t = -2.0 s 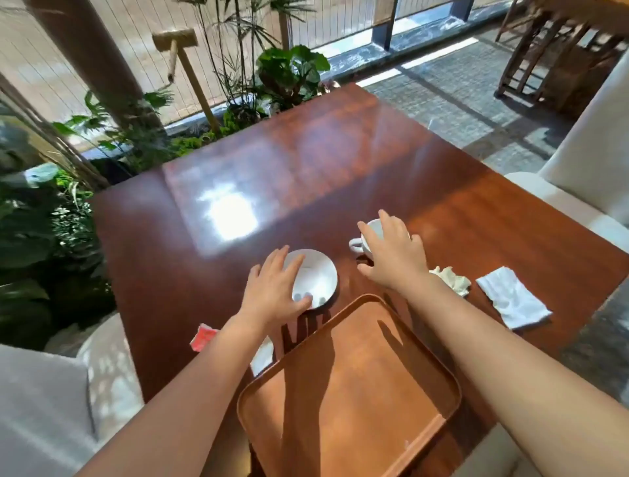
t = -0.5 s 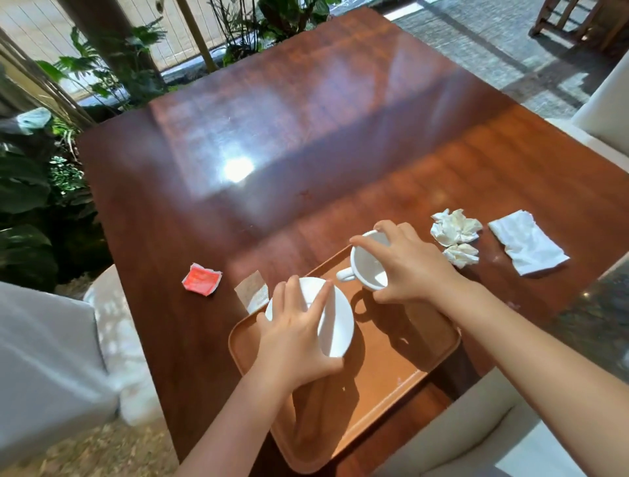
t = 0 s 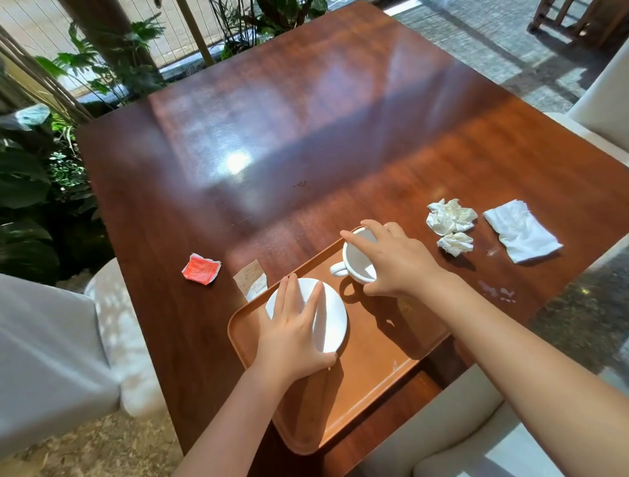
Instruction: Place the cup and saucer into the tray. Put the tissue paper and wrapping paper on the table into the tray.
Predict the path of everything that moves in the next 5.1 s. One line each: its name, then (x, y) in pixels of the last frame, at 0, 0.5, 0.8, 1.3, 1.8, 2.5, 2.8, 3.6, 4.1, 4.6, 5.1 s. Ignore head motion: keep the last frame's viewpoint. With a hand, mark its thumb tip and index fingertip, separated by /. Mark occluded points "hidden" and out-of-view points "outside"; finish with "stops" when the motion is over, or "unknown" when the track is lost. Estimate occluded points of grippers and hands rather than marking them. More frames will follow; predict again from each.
crumpled tissue wads: (451, 224) (451, 224) (451, 224) (455, 225) (471, 233) (378, 333) (378, 333) (379, 336) (369, 336) stops
flat white tissue: (522, 231) (522, 231) (522, 231) (512, 224) (505, 231) (402, 302) (397, 299) (404, 303) (417, 308) stops
red packet: (200, 269) (200, 269) (200, 269) (200, 269) (200, 269) (200, 269) (200, 269) (200, 269) (200, 269) (200, 269) (208, 284)
left hand: (339, 348)/(320, 277) (357, 312)/(335, 257) (442, 251)/(448, 204) (454, 248)/(457, 223) (462, 239)/(464, 234) (367, 376)/(378, 341) (357, 367)/(370, 338) (379, 370)/(375, 333) (297, 332)/(293, 306) (201, 287)/(204, 251) (197, 297)/(202, 276)
right hand: (363, 285)/(346, 228) (372, 272)/(364, 221) (497, 237)/(494, 211) (514, 239)/(503, 220) (517, 245)/(506, 237) (416, 327)/(409, 307) (410, 332)/(410, 320) (421, 332)/(426, 327) (332, 318)/(326, 296) (249, 293)/(233, 262) (253, 285)/(241, 273)

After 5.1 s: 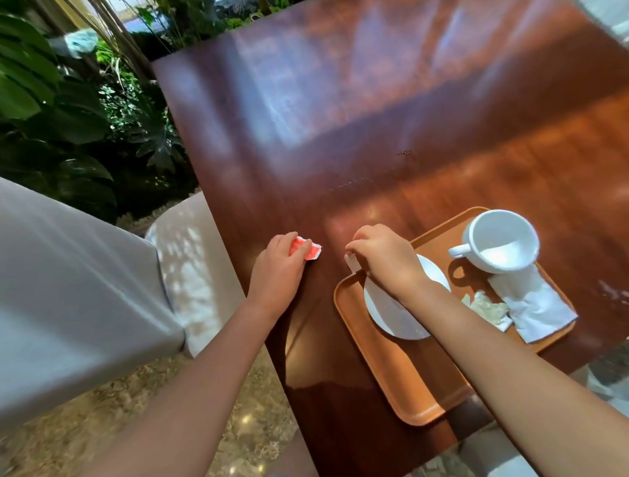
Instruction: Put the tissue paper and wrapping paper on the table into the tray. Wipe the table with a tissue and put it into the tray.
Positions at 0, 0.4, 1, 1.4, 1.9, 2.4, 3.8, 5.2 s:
orange-brown tray: (452, 310) (452, 310) (452, 310) (448, 311) (425, 271) (403, 227) (405, 234) (405, 234)
flat white tissue: (533, 302) (533, 302) (533, 302) (533, 302) (533, 302) (533, 302) (529, 232) (590, 289)
red packet: (306, 249) (356, 296) (404, 360) (350, 265) stops
brown and white paper wrapper: (353, 262) (398, 302) (440, 373) (387, 275) stops
left hand: (298, 261)/(303, 240) (348, 311)/(358, 294) (411, 398)/(421, 369) (430, 421)/(434, 395) (399, 363)/(398, 345) (358, 304)/(368, 290) (505, 331)/(504, 288) (510, 333)/(507, 291)
right hand: (361, 257)/(347, 243) (409, 296)/(402, 290) (459, 375)/(464, 372) (525, 386)/(504, 371) (482, 326)/(472, 327) (446, 282)/(441, 280) (564, 260)/(558, 242) (585, 315)/(580, 282)

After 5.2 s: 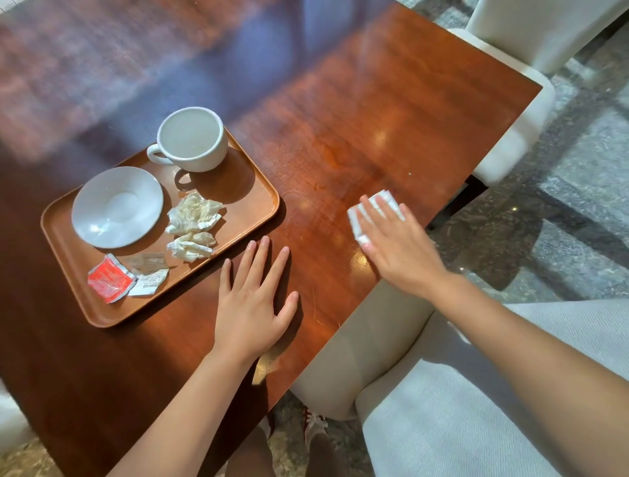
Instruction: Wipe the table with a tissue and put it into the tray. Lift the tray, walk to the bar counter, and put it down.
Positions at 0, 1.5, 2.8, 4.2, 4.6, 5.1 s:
flat white tissue: (374, 216) (336, 288) (236, 232) (207, 202) (195, 204) (195, 204)
left hand: (294, 288)/(284, 246) (294, 286)/(282, 243) (252, 333)/(246, 289) (240, 320)/(235, 277) (80, 284)/(65, 253) (74, 267)/(50, 239)
right hand: (361, 244)/(355, 213) (348, 300)/(335, 274) (269, 232)/(258, 222) (236, 212)/(233, 202) (253, 171)/(248, 151) (255, 164)/(257, 165)

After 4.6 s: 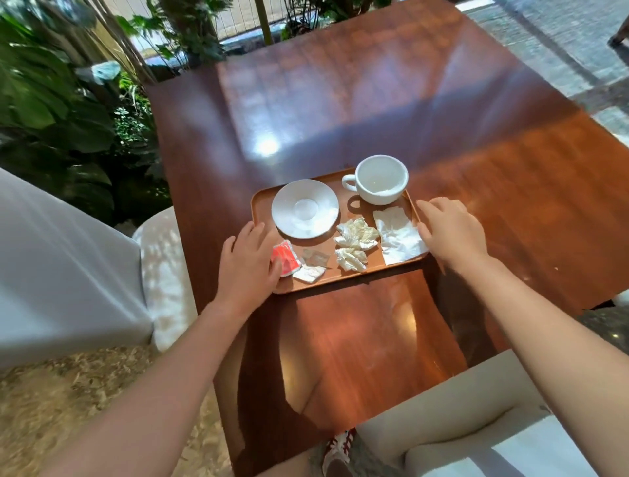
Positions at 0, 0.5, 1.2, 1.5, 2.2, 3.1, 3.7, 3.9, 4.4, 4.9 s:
orange-brown tray: (340, 228) (340, 228) (334, 235) (322, 236) (223, 260) outside outside outside outside outside
left hand: (273, 257)/(271, 232) (261, 241)/(254, 216) (253, 246)/(254, 242) (239, 247)/(244, 240) (92, 315)/(103, 297) unknown
right hand: (420, 221)/(421, 203) (415, 213)/(415, 214) (416, 237)/(411, 224) (408, 238)/(402, 223) (340, 228)/(329, 209) outside outside outside outside outside

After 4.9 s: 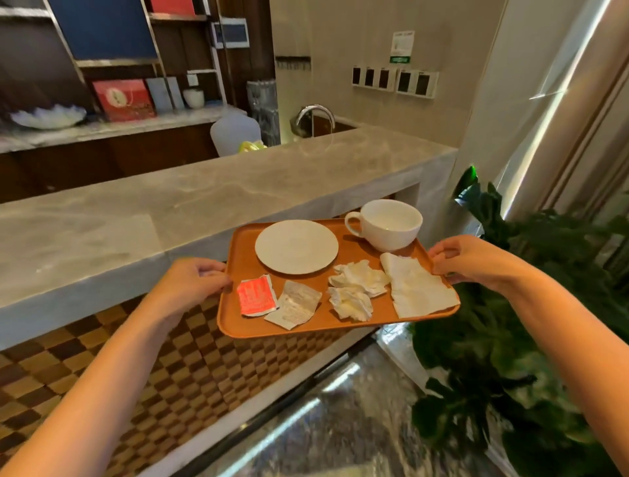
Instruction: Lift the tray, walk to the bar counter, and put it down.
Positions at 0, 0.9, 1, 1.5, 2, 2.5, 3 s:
orange-brown tray: (332, 275) (313, 157) (308, 152) (301, 162) (303, 168) (304, 167) (304, 163)
left hand: (233, 279)/(238, 277) (251, 160)/(256, 158) (249, 155)/(254, 153) (254, 169)/(256, 167) (258, 175)/(259, 177) (262, 175)/(259, 174) (263, 165)/(256, 168)
right hand: (427, 271)/(423, 264) (369, 151)/(366, 148) (362, 148)/(359, 145) (344, 154)/(340, 151) (344, 156)/(339, 156) (342, 155)/(339, 152) (345, 149)/(343, 147)

